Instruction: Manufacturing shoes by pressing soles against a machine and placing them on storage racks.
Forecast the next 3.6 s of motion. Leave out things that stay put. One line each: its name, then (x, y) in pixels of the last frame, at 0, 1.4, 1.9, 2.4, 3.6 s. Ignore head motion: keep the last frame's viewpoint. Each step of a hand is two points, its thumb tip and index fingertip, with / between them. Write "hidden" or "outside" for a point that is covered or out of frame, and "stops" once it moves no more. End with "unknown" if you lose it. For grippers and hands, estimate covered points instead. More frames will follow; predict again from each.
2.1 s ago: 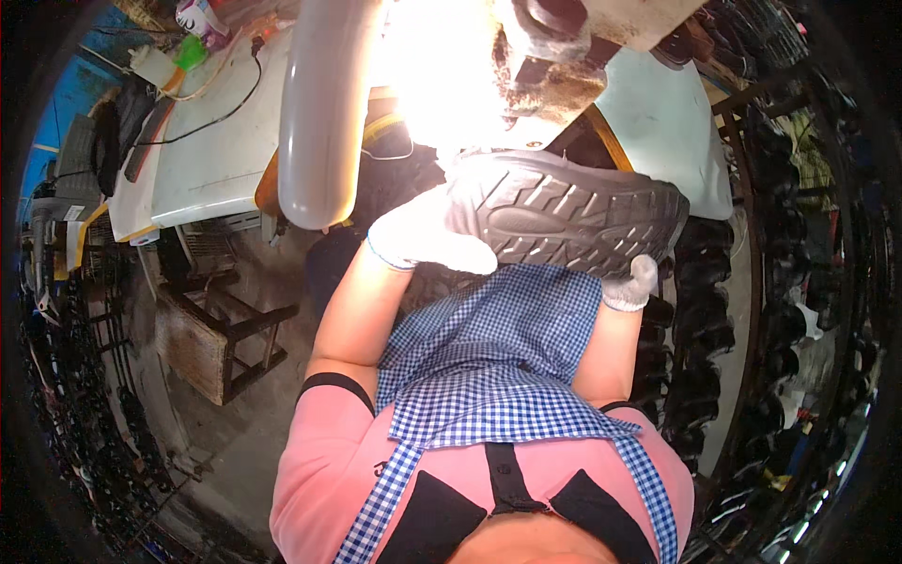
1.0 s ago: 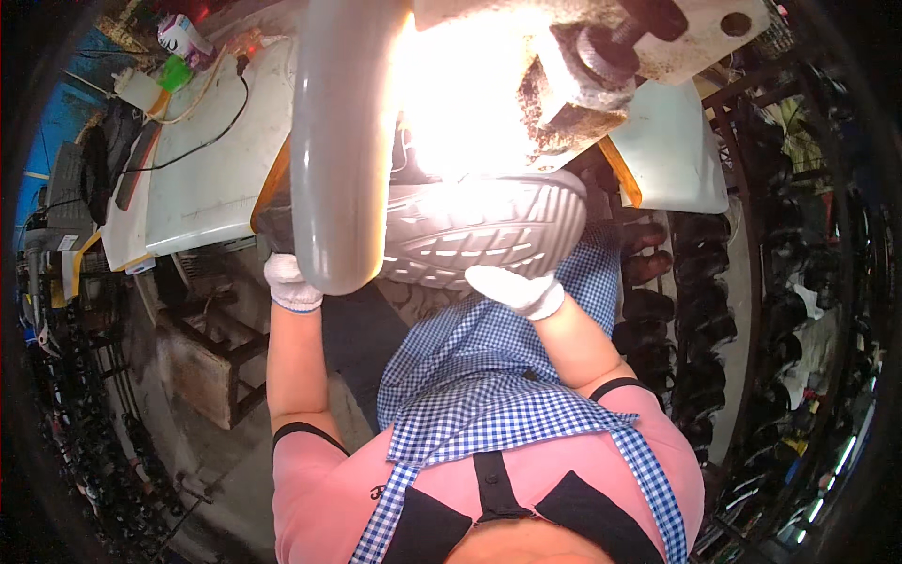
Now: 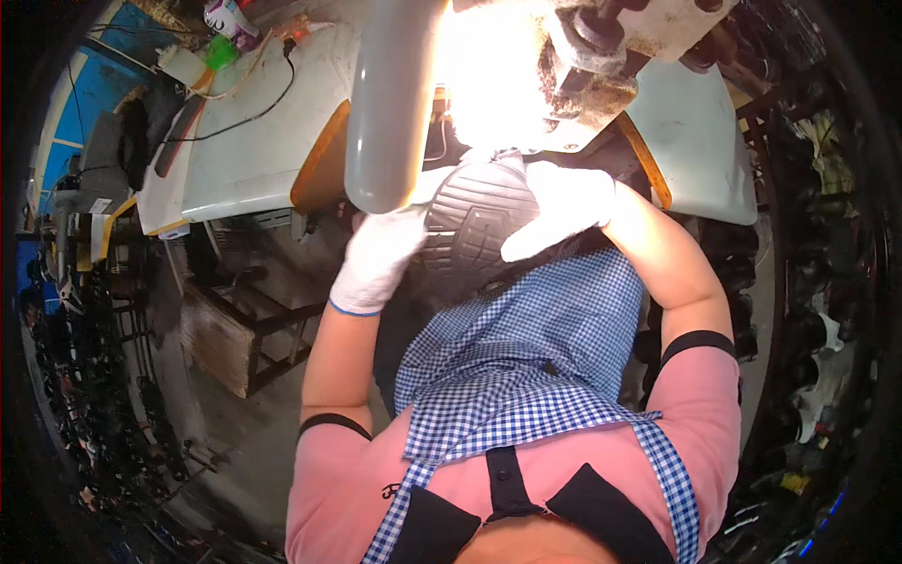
black shoe with treaded sole: (472, 226) (512, 221) (495, 225) (529, 221) (520, 221)
left hand: (408, 221)/(427, 175) (492, 212)/(465, 176) (458, 208)/(437, 182) (494, 229)/(473, 169) (465, 214)/(458, 175)
right hand: (510, 255)/(503, 211) (516, 250)/(544, 215) (505, 248)/(528, 207) (540, 231)/(571, 190) (523, 217)/(535, 161)

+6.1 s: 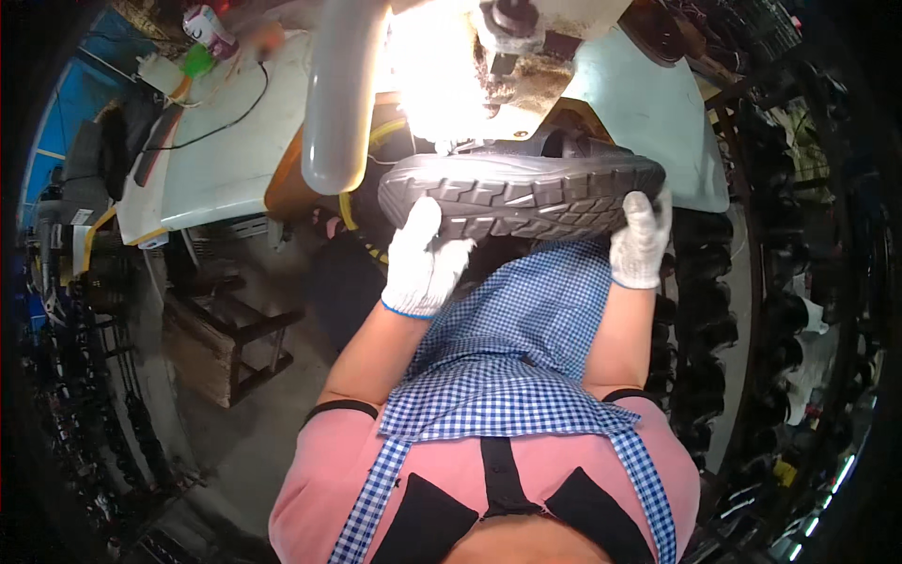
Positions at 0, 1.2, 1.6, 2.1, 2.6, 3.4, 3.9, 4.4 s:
black shoe with treaded sole: hidden (869, 219) (677, 239) (483, 250) (550, 208) (445, 216) (417, 228) (441, 241)
left hand: (425, 201)/(438, 176) (424, 240)/(426, 227) (448, 224)/(484, 203) (377, 281)/(428, 225) (481, 264)/(502, 176) (324, 253)/(346, 186) (287, 235)/(324, 203) (408, 197)/(422, 168)
right hand: (623, 195)/(624, 166) (848, 221)/(860, 214) (694, 302)/(715, 267) (583, 275)/(553, 241) (635, 258)/(618, 209) (497, 257)/(516, 188) (448, 249)/(429, 192) (452, 215)/(447, 167)

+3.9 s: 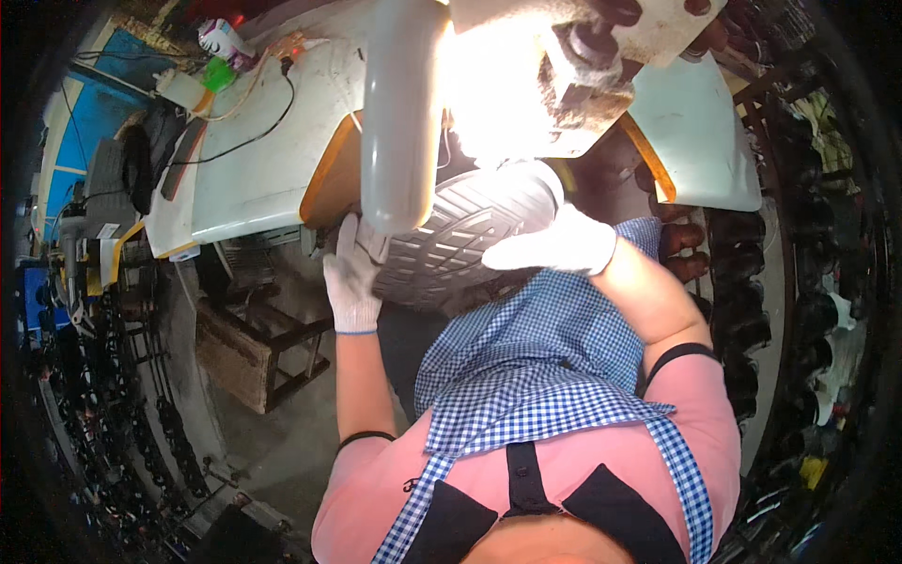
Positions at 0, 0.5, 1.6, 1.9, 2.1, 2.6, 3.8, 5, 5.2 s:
black shoe with treaded sole: (458, 237) (482, 252) (509, 209) (517, 209) (527, 211) (484, 215) (535, 204) hidden hidden
left hand: (326, 246)/(360, 212) (450, 208)/(461, 177) (478, 203)/(447, 160) (425, 203)/(401, 171) (394, 203)/(387, 176) (328, 181)/(334, 161) (505, 214)/(487, 171) (457, 232)/(458, 215) (461, 231)/(464, 214)
right hand: (490, 259)/(469, 201) (494, 225)/(486, 175) (557, 188)/(581, 126) (667, 176)/(635, 136) (662, 193)/(623, 125) (502, 261)/(505, 188) (606, 223)/(613, 177) unknown

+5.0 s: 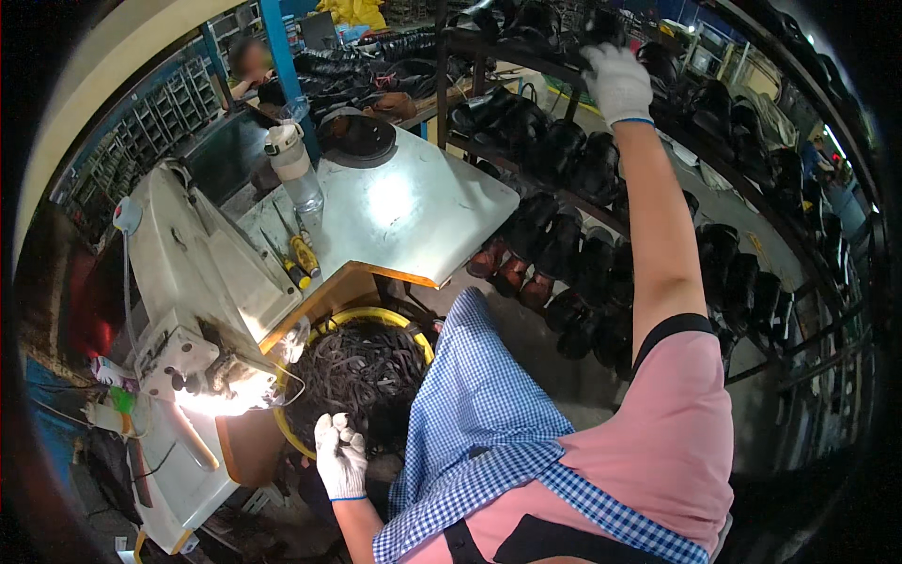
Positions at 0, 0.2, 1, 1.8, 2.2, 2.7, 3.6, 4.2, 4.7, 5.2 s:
black shoe with treaded sole: (657, 68) (657, 68) (366, 412) (396, 351) (355, 392) (285, 431) (317, 425) (339, 406) (317, 397) (335, 398)
left hand: (330, 429)/(323, 418) (332, 426)/(327, 414) (305, 447)/(316, 419) (339, 440)/(319, 369) (299, 450)/(282, 394) (278, 496)/(252, 447) (305, 432)/(295, 408) (310, 421)/(292, 403) (298, 428)/(279, 404) (282, 447)/(278, 427)
right hand: (589, 75)/(585, 47) (618, 93)/(622, 59) (424, 412)/(390, 367) (454, 341)/(425, 298) (408, 372)/(378, 325) (346, 444)/(311, 424) (353, 421)/(330, 397) (358, 403)/(345, 366) (337, 388)/(306, 375) (387, 339)/(356, 326)

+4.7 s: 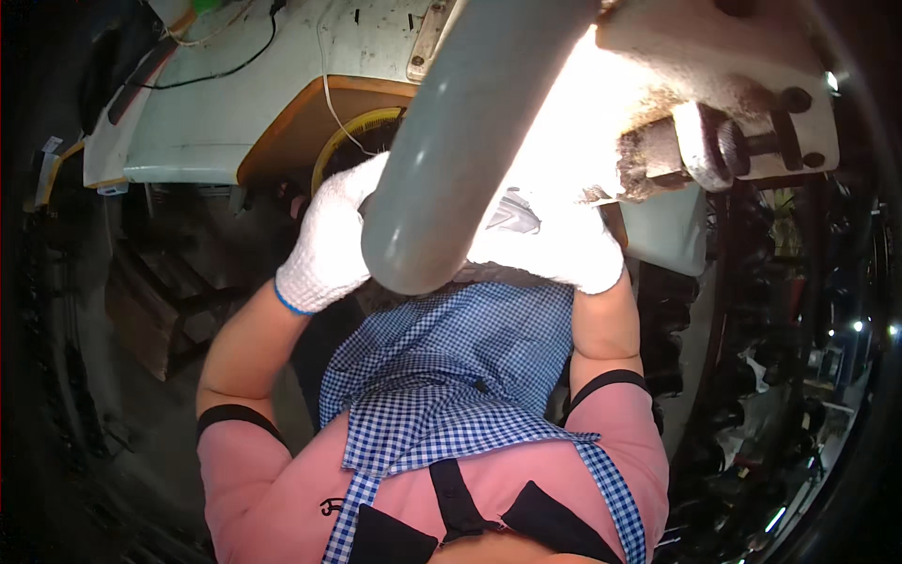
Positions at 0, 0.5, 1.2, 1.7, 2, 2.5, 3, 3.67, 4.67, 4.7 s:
black shoe with treaded sole: (496, 226) (502, 248) (415, 225) (473, 214) (504, 222) (525, 255) (837, 387) (827, 349) stops
black shoe with treaded sole: hidden hidden hidden hidden hidden hidden (810, 463) (823, 440) (815, 423) (814, 423)
left hand: (428, 225)/(431, 173) (368, 215)/(381, 186) (252, 197)/(278, 170) (473, 238)/(460, 168) (473, 235)/(457, 176) (412, 216)/(437, 197) (422, 211)/(429, 189) (459, 227)/(466, 220) (482, 240)/(484, 247) (480, 238)/(483, 244)
right hand: (497, 230)/(494, 186) (583, 252)/(570, 205) (408, 263)/(405, 210) (476, 249)/(475, 191) (578, 242)/(598, 203) (642, 277)/(635, 246) (815, 392)/(832, 399) (807, 440)/(815, 451) (779, 430)/(807, 428) (777, 443)/(804, 443)

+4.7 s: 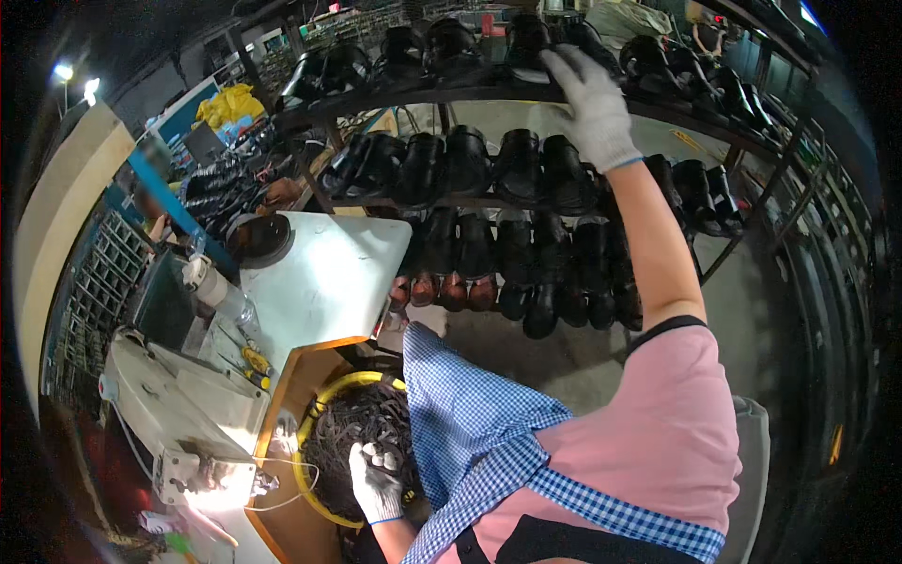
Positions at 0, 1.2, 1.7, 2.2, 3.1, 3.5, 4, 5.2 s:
black shoe with treaded sole: (344, 165) (344, 165) (339, 166) (335, 153) (354, 478) (345, 456) (338, 437) (302, 509)
left hand: (351, 449)/(358, 446) (355, 461)/(353, 453) (366, 493)/(362, 489) (365, 465)/(366, 462) (342, 525)/(336, 499) (357, 509)/(336, 471) (362, 490)/(327, 456) outside/(287, 536)
right hand: (565, 98)/(552, 55) (469, 194)/(464, 163) (333, 197)/(329, 182) (329, 178)/(336, 165) (429, 454)/(393, 434) (373, 360)/(355, 361) (362, 327)/(341, 331) (360, 490)/(321, 459)

